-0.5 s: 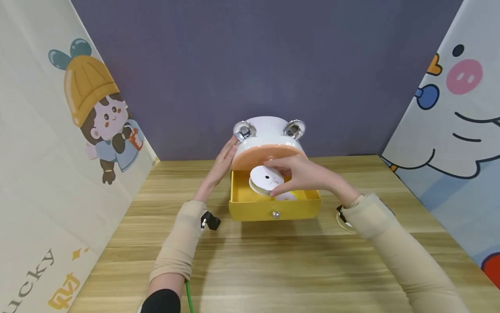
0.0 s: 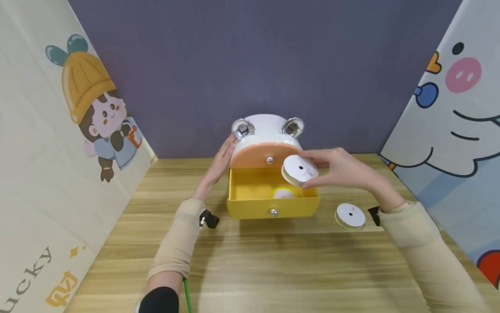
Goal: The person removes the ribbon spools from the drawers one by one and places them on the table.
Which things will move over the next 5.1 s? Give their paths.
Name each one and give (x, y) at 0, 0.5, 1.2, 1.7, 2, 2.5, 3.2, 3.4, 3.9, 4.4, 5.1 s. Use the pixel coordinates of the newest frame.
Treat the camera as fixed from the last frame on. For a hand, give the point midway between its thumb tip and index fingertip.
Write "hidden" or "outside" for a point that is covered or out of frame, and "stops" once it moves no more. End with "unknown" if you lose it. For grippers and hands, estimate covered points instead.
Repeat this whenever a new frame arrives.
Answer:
white ribbon spool: (300, 170) (338, 158) (351, 166) (348, 179) (349, 183) (346, 185) (345, 188) stops
right hand: (304, 171) (344, 161) (354, 169) (351, 181) (351, 184) (349, 186) (349, 190) (349, 191) (351, 170) (306, 168) (290, 193)

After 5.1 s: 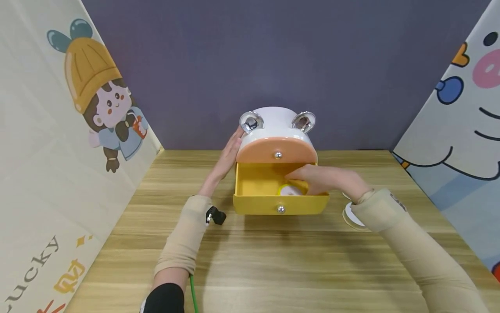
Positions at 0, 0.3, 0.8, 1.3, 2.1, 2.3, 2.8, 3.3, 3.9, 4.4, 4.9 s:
yellow ribbon spool: (291, 190) (291, 191) (290, 191) (292, 185) (311, 173) (321, 170) (355, 171) (382, 181) (387, 190) (387, 195) (386, 196)
right hand: (298, 192) (296, 190) (298, 191) (294, 190) (313, 177) (323, 174) (356, 174) (385, 183) (395, 193) (396, 199) (395, 200)

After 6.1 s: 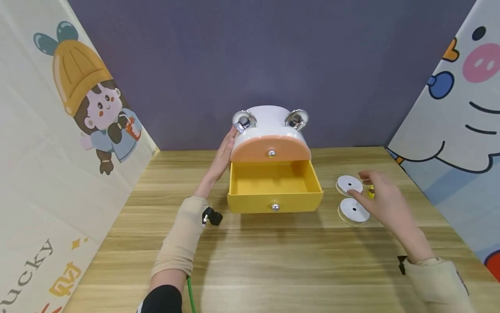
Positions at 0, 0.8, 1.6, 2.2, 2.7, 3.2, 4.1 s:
yellow drawer: (274, 191) (274, 191) (272, 185) (271, 177) (270, 172) stops
right hand: (360, 185) (281, 214) (276, 202) (275, 184) (274, 176) (274, 177) (271, 195)

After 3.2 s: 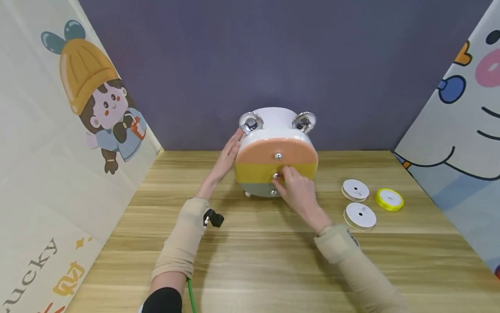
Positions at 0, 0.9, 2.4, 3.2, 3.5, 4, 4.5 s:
gray-green drawer: (269, 190) (273, 191) (275, 205) stops
right hand: (280, 180) (276, 198) (280, 228) (281, 210) (283, 202) (278, 205) (276, 207)

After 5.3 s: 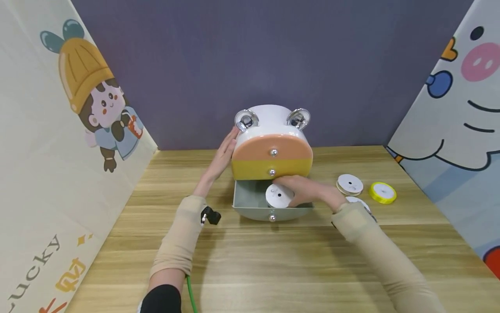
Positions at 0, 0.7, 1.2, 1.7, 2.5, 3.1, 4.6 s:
white ribbon spool: (279, 196) (297, 191) (328, 195) (352, 209) (393, 218) (391, 219) (389, 222)
right hand: (284, 196) (301, 192) (332, 197) (357, 212) (399, 221) stops

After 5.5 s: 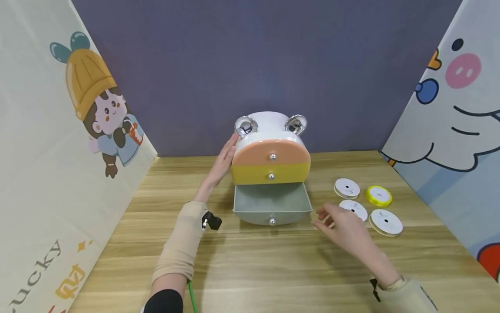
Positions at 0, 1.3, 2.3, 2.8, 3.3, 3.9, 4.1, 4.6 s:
gray-green drawer: (272, 206) (272, 206) (271, 200) (271, 198) (270, 195) (269, 193) stops
right hand: (318, 221) (276, 227) (275, 216) (274, 211) (273, 205) (272, 202) stops

